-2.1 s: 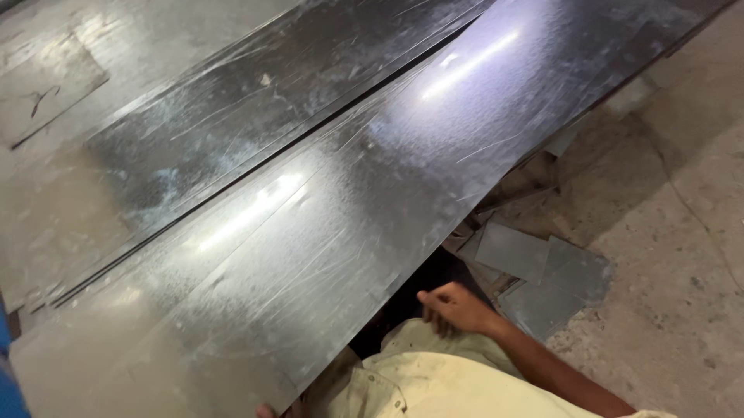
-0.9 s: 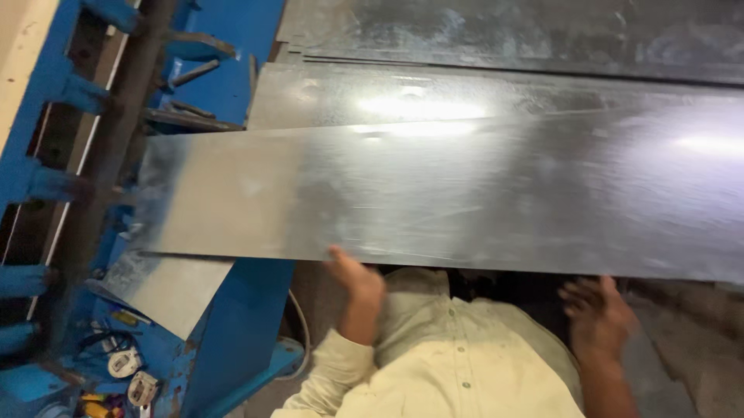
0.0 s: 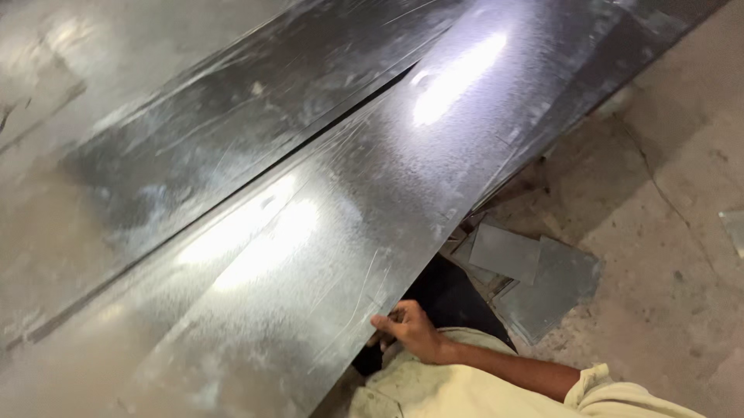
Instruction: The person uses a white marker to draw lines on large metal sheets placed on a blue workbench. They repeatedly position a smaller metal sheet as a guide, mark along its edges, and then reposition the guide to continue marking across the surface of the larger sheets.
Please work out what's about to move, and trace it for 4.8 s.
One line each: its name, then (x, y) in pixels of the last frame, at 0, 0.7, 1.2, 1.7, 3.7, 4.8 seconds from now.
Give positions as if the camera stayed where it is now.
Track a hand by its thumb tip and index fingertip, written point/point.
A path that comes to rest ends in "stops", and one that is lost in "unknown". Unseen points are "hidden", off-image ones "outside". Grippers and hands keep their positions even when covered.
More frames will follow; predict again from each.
long galvanized metal sheet: (372, 221) (259, 239) (100, 295) (39, 241) outside outside
long galvanized metal sheet: (250, 226) (250, 226) (250, 226) (250, 226) (364, 180) (318, 201)
left hand: (214, 336)/(193, 347) (26, 310)/(22, 328) outside outside outside (160, 277)/(146, 280)
right hand: (373, 318)/(377, 334) (380, 171)/(389, 186) (324, 114)/(331, 120) (297, 130)/(303, 137) (347, 294)/(337, 247) (269, 219)/(257, 181)

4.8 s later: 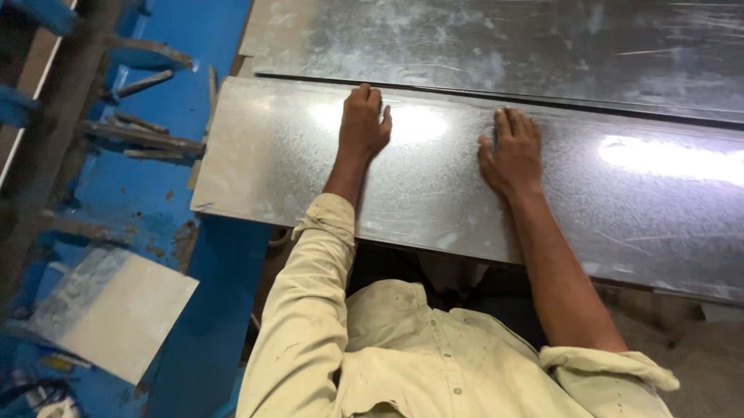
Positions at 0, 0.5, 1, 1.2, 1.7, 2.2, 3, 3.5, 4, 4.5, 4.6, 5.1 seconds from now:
long galvanized metal sheet: (471, 180) (490, 183) (495, 179) (491, 177) (484, 181) (516, 221) (548, 221) (471, 212) (514, 209) (545, 185) (548, 180) (543, 206)
small rectangular metal guide sheet: (116, 311) (116, 311) (116, 311) (116, 311) (116, 311) (116, 311) (116, 311) (102, 301) (101, 295) (309, 214) (382, 201) (446, 199)
left hand: (387, 112)/(379, 105) (385, 134)/(369, 103) (387, 135)/(370, 111) (386, 137)/(368, 113) (204, 205)/(184, 211) (229, 212)/(197, 211) (363, 250)/(348, 234) (106, 332)/(49, 354) (75, 326)/(54, 344) (254, 256)/(252, 249) (319, 228)/(319, 221) (371, 232)/(368, 241)
right hand: (483, 139)/(502, 108) (470, 145)/(495, 109) (466, 155)/(491, 113) (464, 156)/(490, 114) (476, 270)/(458, 224) (515, 282)/(502, 261) (480, 253)/(489, 237) (421, 264)/(429, 221) (444, 258)/(435, 231) (467, 237)/(468, 217) (516, 232)/(501, 208) (429, 291)/(428, 250)

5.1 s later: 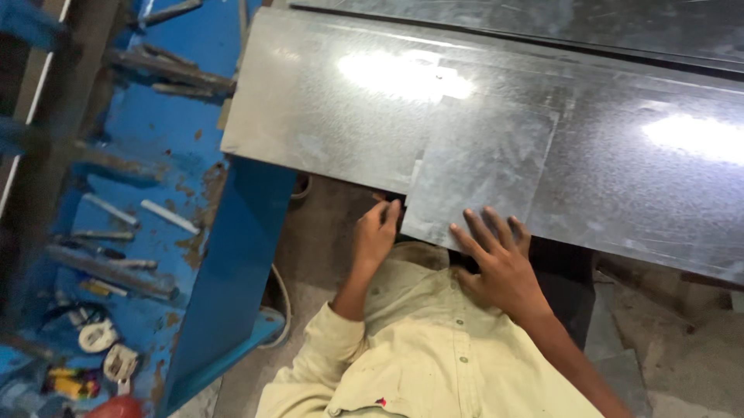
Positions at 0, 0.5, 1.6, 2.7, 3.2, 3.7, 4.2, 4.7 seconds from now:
long galvanized metal sheet: (593, 192) (537, 172) (587, 191) (581, 196) (581, 196) (581, 196) (581, 196) (580, 190)
small rectangular metal guide sheet: (482, 174) (466, 161) (471, 175) (462, 174) stops
white marker pen: (170, 217) (170, 217) (206, 194) (466, 266) (447, 299) (471, 315) (548, 283) (505, 263)
small marker cap: (189, 228) (189, 228) (190, 178) (455, 239) (235, 171) (189, 192) (149, 210) (149, 210)
left hand: (398, 202)/(393, 209) (413, 199)/(416, 201) (230, 213)/(222, 209) (470, 235)/(479, 235) (257, 166)/(246, 158) (144, 233)/(114, 228) (261, 202)/(256, 208) (393, 215)/(396, 232)
right hand: (457, 268)/(459, 228) (460, 223)/(453, 209) (486, 248)/(486, 234) (466, 256)/(454, 271) (438, 280)/(410, 286) (449, 297)/(429, 292) (511, 266)/(519, 253) (501, 247)/(488, 236)

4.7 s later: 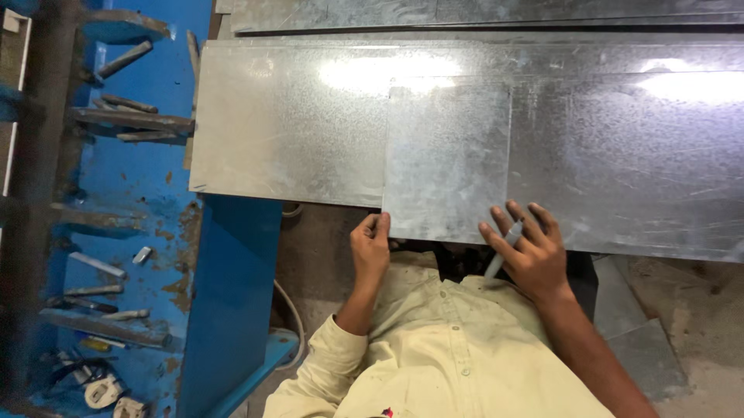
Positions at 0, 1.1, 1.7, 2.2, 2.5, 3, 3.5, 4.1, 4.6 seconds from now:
long galvanized metal sheet: (570, 165) (563, 162) (574, 164) (575, 163) (598, 168) (588, 167) (578, 170) (621, 174) (624, 175)
small rectangular metal guide sheet: (448, 160) (466, 162) (464, 165) (465, 160) (467, 167) (469, 168) (462, 168) (455, 174) (446, 175)
white marker pen: (503, 250) (526, 248) (528, 250) (529, 250) (535, 252) (533, 251) (529, 252) (538, 262) (538, 264)
left hand: (385, 215)/(391, 230) (405, 251)/(383, 226) (403, 248)/(380, 229) (400, 245)/(379, 223) (408, 250)/(385, 229) (410, 249)/(388, 228) (404, 251)/(382, 231) (393, 255)/(377, 238) (392, 253)/(364, 235)
right hand: (499, 232)/(483, 223) (493, 254)/(509, 224) (493, 252)/(511, 226) (498, 252)/(512, 230) (502, 253)/(518, 231) (499, 255)/(517, 232) (500, 253)/(513, 233) (516, 259)/(523, 243) (515, 255)/(515, 243)

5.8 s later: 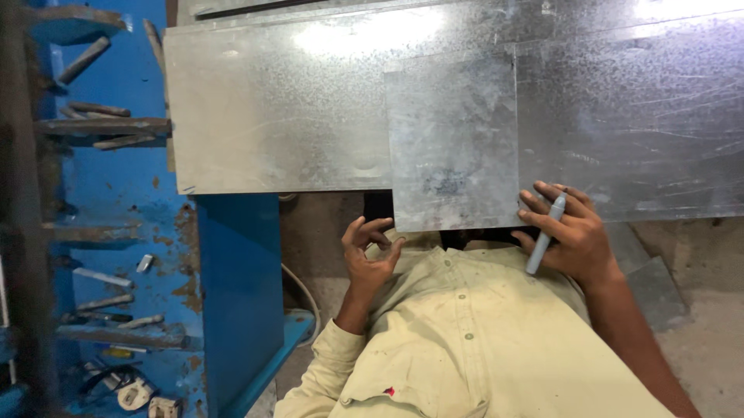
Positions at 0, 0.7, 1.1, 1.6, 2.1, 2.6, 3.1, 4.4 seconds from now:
long galvanized metal sheet: (570, 130) (641, 123) stops
white marker pen: (545, 235) (614, 146) (568, 77) (559, 79) (574, 69) (566, 79) (563, 80) (560, 75)
left hand: (401, 240)/(362, 217) (490, 221)/(491, 154) (479, 199)/(484, 110) (466, 174)/(486, 111) (476, 168)/(487, 110) (481, 159)/(493, 110) (476, 168)/(491, 110) (470, 173)/(488, 112)
right hand: (517, 233)/(523, 215) (616, 124)/(583, 122) (541, 53)/(551, 68) (540, 62)/(552, 75) (551, 49)/(557, 46) (545, 70)/(551, 58) (543, 74)/(541, 63) (542, 51)/(550, 74)

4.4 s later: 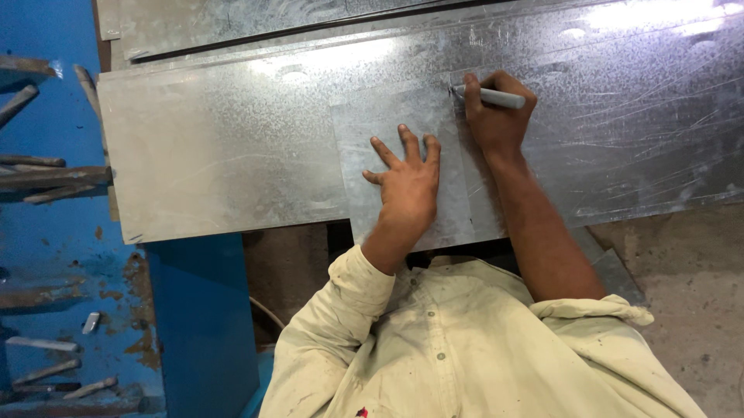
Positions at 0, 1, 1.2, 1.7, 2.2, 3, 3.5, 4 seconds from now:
white marker pen: (488, 96) (511, 116) (516, 190) (512, 257) (509, 258) (508, 237) (629, 228) (659, 201)
left hand: (418, 196)/(427, 136) (429, 215)/(431, 143) (426, 215)/(438, 161) (442, 225)/(442, 172) (451, 251)/(447, 178) (453, 250)/(447, 178) (328, 249)/(330, 248) (354, 247)/(358, 260)
right hand: (469, 76)/(480, 96) (488, 99)/(490, 103) (493, 169)/(495, 162) (488, 234)/(493, 228) (486, 236)/(493, 232) (481, 215)/(488, 214) (594, 211)/(613, 190) (644, 179)/(654, 169)

